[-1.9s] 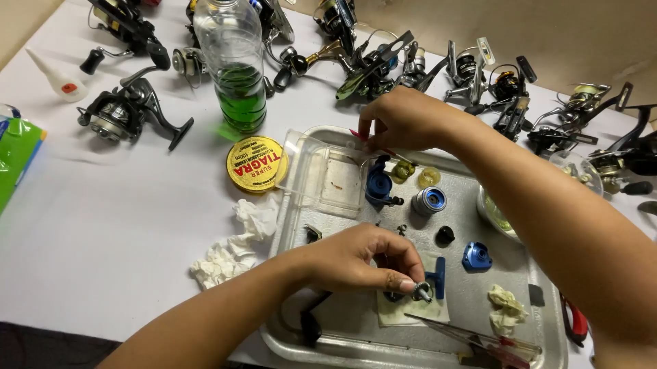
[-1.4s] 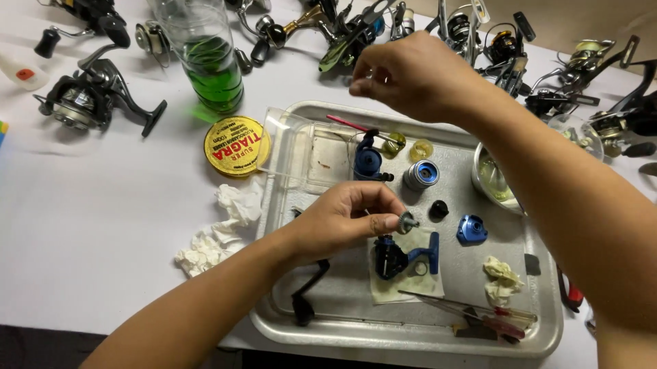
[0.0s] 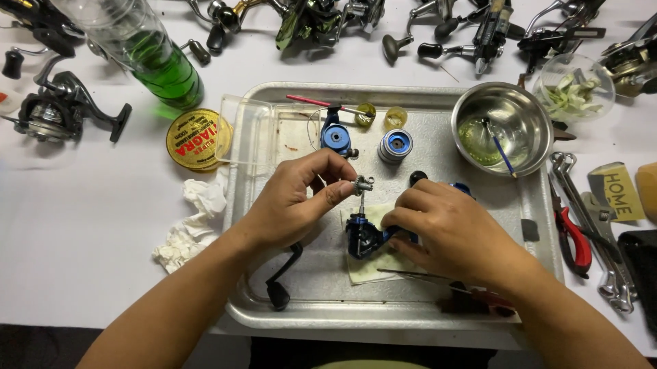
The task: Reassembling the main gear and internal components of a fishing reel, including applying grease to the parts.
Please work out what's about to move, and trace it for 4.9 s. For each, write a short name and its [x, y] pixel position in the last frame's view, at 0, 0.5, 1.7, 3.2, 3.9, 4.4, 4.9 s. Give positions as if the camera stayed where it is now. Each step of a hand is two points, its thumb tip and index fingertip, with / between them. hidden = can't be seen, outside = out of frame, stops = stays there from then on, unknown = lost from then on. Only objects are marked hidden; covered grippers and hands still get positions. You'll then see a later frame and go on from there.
silver main gear: [360, 186] [351, 172] [375, 204] [369, 209] [370, 217] [373, 217] [378, 221]
blue and black reel body: [366, 237] [372, 218] [384, 201] [374, 209] [373, 214] [373, 209] [376, 217]
left hand: [352, 188]/[353, 184] [341, 175]/[344, 171] [372, 203]/[361, 205] [370, 213]/[356, 192] [375, 225]/[374, 192] [374, 225]/[367, 196] [363, 213]/[368, 199]
right hand: [390, 242]/[388, 225] [391, 229]/[395, 218] [394, 220]/[403, 214] [385, 232]/[397, 224] [389, 232]/[396, 222] [383, 226]/[393, 218] [383, 228]/[391, 212]

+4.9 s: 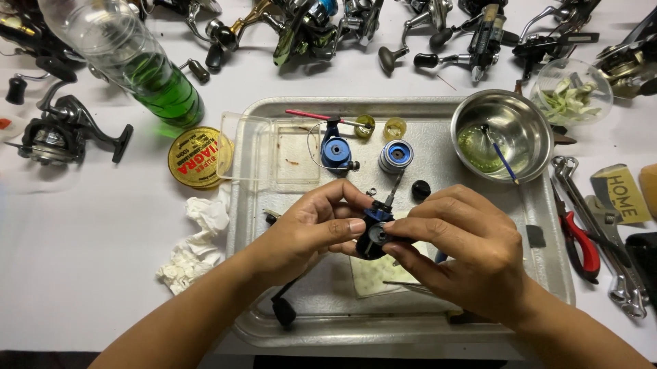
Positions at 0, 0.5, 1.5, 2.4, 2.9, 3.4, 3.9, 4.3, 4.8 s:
silver main gear: [378, 235] [382, 232] [391, 224] [385, 225] stops
left hand: [363, 226]/[367, 211] [368, 230]/[370, 209] [364, 218]/[363, 203] [368, 225]/[365, 206] [368, 225]/[364, 206] [370, 230]/[361, 210] [370, 231]/[362, 210] [369, 231]/[362, 209] [367, 228]/[368, 198]
right hand: [383, 242]/[390, 225] [382, 239]/[391, 227] [398, 223]/[400, 222] [390, 224]/[393, 221] [394, 228]/[393, 221] [394, 231]/[389, 225] [393, 229]/[389, 223] [399, 232]/[389, 223] [387, 229]/[389, 220]

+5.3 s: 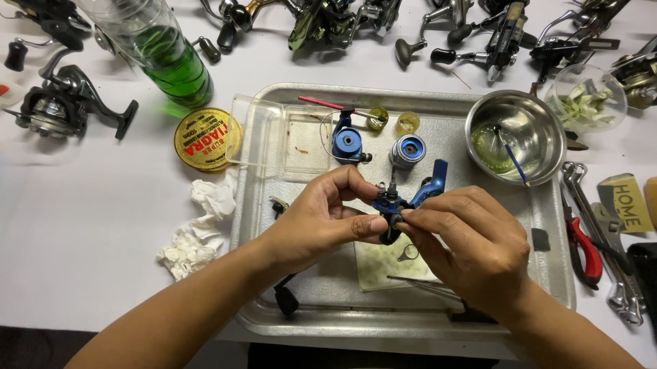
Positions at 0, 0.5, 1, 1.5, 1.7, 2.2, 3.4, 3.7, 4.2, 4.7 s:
silver main gear: [396, 222] [395, 221] [384, 215] [372, 203] [373, 201] [357, 196] [372, 222] stops
blue and black reel body: [390, 214] [388, 218] [382, 215] [372, 204] [373, 202] [358, 197] [373, 223] stops
left hand: [383, 226]/[374, 200] [379, 215]/[380, 198] [371, 196]/[380, 190] [362, 181]/[373, 180] [365, 183]/[370, 176] [372, 206]/[360, 171] [373, 227]/[383, 207] stops
right hand: [400, 223]/[409, 214] [403, 228]/[406, 215] [418, 221]/[423, 214] [402, 242]/[409, 227] [402, 237]/[413, 224] [393, 247]/[401, 228] [404, 226]/[407, 228] [403, 225]/[407, 223] [402, 225]/[405, 223] [407, 224]/[407, 230]

